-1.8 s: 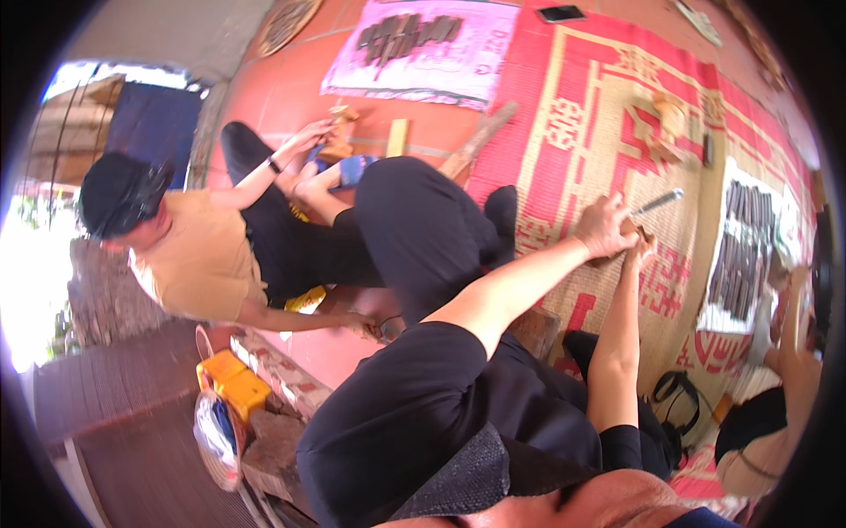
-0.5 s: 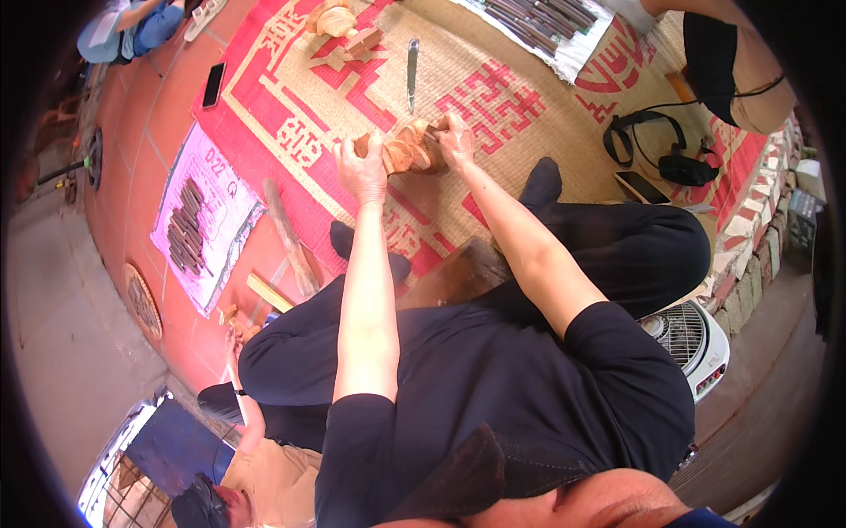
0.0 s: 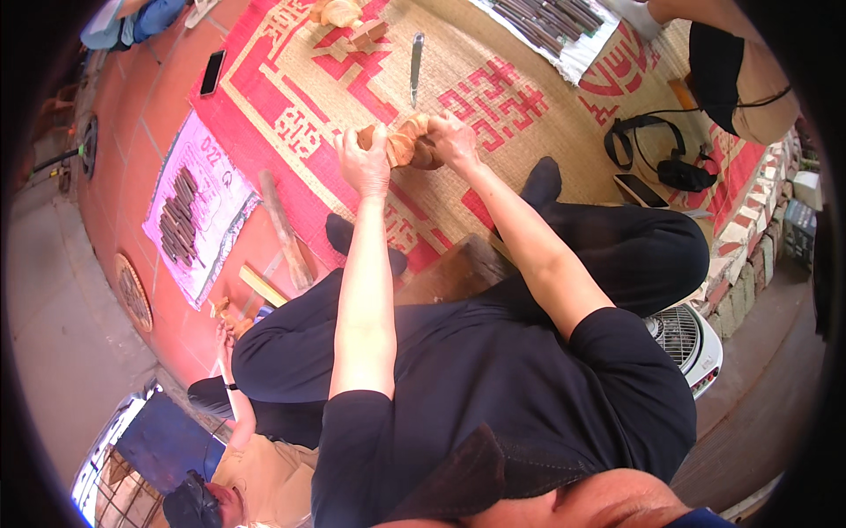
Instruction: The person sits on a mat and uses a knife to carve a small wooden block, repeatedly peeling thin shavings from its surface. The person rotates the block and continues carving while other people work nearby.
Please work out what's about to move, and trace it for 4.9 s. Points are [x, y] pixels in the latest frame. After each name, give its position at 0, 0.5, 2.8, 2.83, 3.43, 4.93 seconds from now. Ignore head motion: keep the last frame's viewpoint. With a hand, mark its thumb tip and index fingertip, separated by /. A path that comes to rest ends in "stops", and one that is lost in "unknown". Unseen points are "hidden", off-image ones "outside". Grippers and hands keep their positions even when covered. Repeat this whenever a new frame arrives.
left hand: [381, 127]/[364, 133] [388, 128]/[368, 133] [401, 122]/[380, 124] stops
right hand: [425, 129]/[424, 127] [416, 135]/[412, 134] [429, 151]/[422, 149] [431, 153]/[425, 152] [431, 139]/[425, 137] [426, 152]/[421, 150]

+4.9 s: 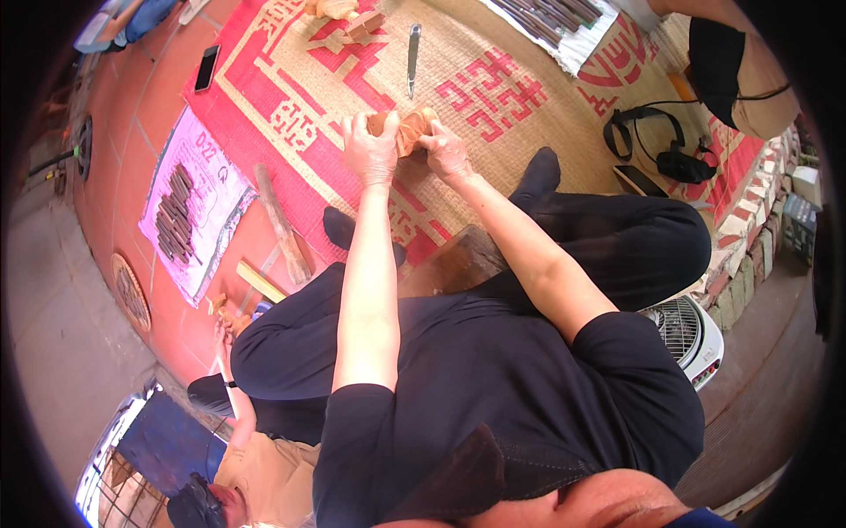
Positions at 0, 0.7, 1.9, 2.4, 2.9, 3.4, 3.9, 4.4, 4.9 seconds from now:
left hand: [395, 115]/[374, 120] [378, 121]/[364, 129] [408, 117]/[381, 111] [405, 116]/[381, 115] [405, 112]/[381, 115] [418, 116]/[393, 112] [412, 113]/[386, 110] [407, 113]/[381, 111] [398, 114]/[376, 118]
right hand: [422, 144]/[417, 143] [413, 129]/[406, 117] [425, 128]/[424, 117] [425, 127]/[424, 117] [419, 131]/[414, 119] [430, 114]/[423, 104] [421, 120]/[415, 109] [422, 123]/[415, 114] [419, 129]/[416, 120]

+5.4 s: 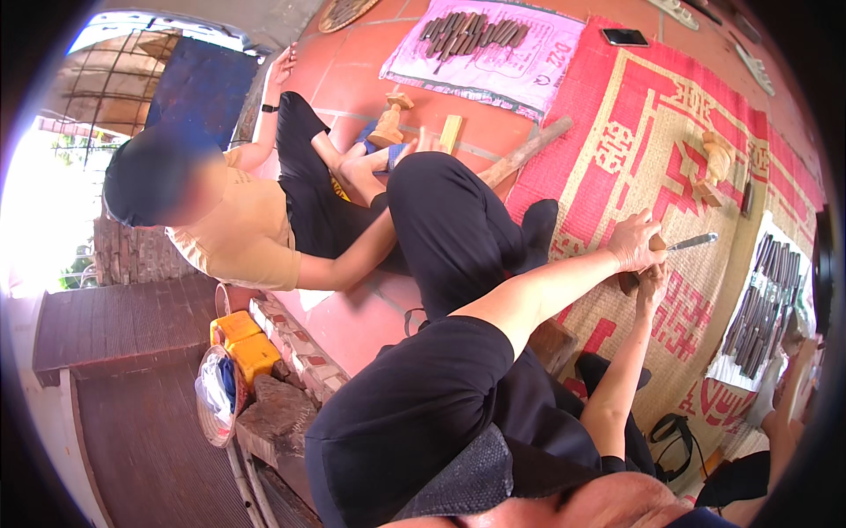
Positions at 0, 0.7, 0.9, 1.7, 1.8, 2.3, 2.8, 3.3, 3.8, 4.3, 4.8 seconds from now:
small dark scraper blade: hidden hidden hidden hidden hidden hidden hidden [645, 250] [640, 252] [644, 252] [653, 302]
left hand: [662, 255]/[654, 233] [661, 260]/[654, 237] [660, 253]/[652, 232] [657, 252]/[648, 231] [659, 253]/[651, 232] [660, 253]/[650, 233] [659, 250]/[650, 233] [646, 233]/[637, 220] [649, 235]/[640, 220] [657, 247]/[649, 230] [661, 245]/[650, 227]
right hand: [643, 265]/[647, 257] [653, 267]/[656, 266] [640, 265]/[645, 256] [644, 267]/[648, 258] [638, 264]/[644, 253] [635, 266]/[643, 252] [640, 264]/[643, 251] [637, 258]/[645, 256] [638, 256]/[645, 252] [642, 259]/[646, 255] [652, 297]/[651, 298]

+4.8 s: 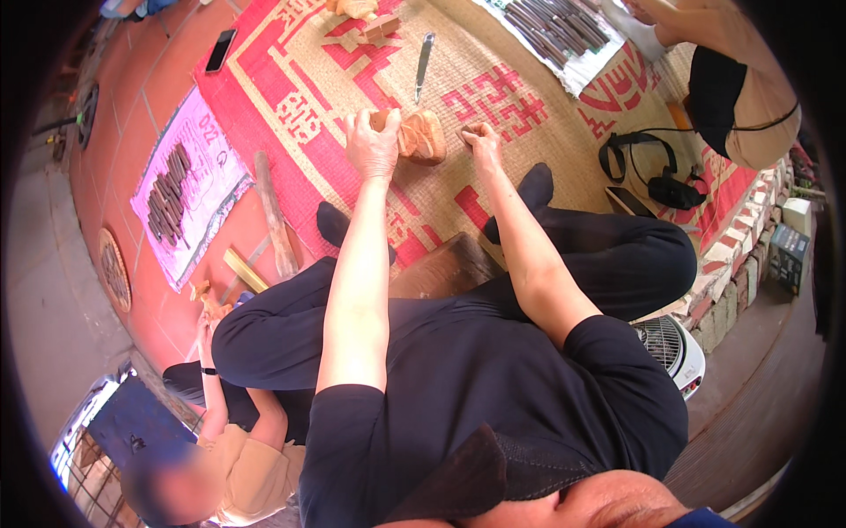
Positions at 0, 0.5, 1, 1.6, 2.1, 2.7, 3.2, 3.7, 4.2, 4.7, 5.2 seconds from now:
small dark scraper blade: [469, 131] [459, 137] [451, 139] [438, 123] [414, 119] [404, 118] [412, 126] [422, 122] [420, 122] [413, 120] hidden
left hand: [397, 111]/[376, 116] [385, 123]/[366, 125] [381, 118]/[362, 122] [383, 116]/[364, 121] [383, 118]/[363, 121] [394, 117]/[374, 120] [393, 115]/[372, 119] [392, 114]/[370, 118] [403, 113]/[380, 116] stops
right hand: [463, 131]/[465, 131] [455, 134]/[455, 138] [449, 138]/[453, 142] [437, 124]/[443, 126] [410, 120]/[419, 118] [406, 125]/[406, 120] [417, 133]/[411, 129] [420, 127]/[422, 120] [424, 123]/[422, 119] [419, 119]/[416, 117] [426, 132]/[420, 129]

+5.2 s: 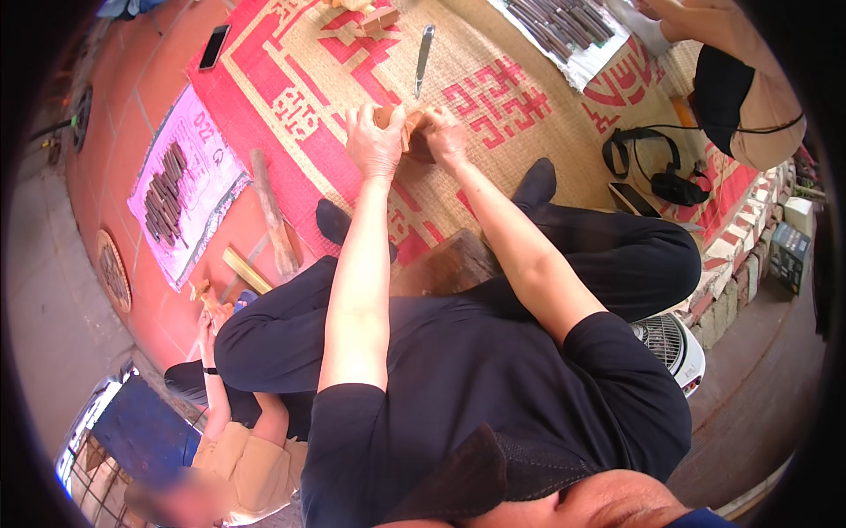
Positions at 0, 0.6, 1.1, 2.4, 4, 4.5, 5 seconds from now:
right hand: [427, 126]/[421, 124] [421, 155]/[415, 149] [422, 158]/[420, 156] [417, 144]/[419, 132] [412, 140]/[417, 128] [409, 136]/[412, 126] [407, 142]/[408, 130]

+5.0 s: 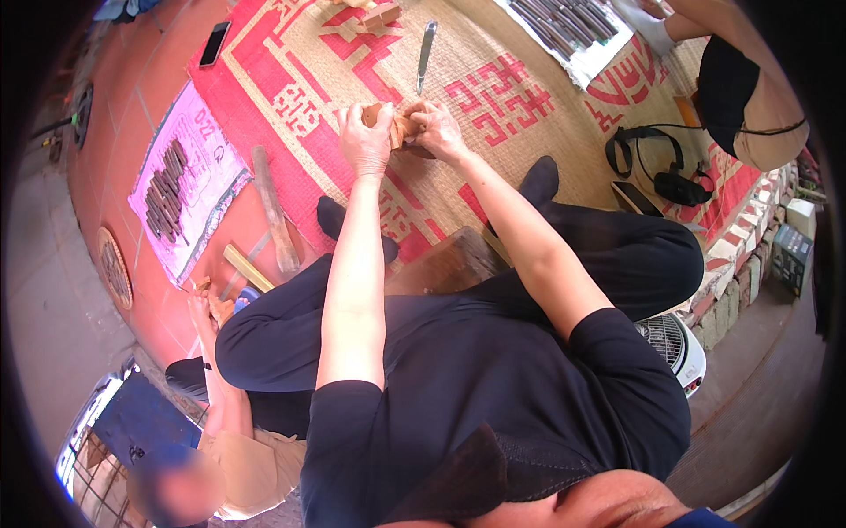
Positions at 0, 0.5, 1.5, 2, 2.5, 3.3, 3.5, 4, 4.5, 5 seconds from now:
small dark scraper blade: [411, 123] [413, 121] [420, 113] [417, 112] [417, 112] [413, 119] [424, 108] [433, 104] [440, 112] hidden
right hand: [410, 139]/[411, 127] [411, 134]/[411, 125] [419, 126]/[420, 113] [416, 123]/[419, 112] [418, 124]/[422, 112] [414, 135]/[414, 123] [422, 118]/[422, 108] [423, 117]/[427, 104] [431, 121]/[436, 113] [420, 113]/[419, 106]

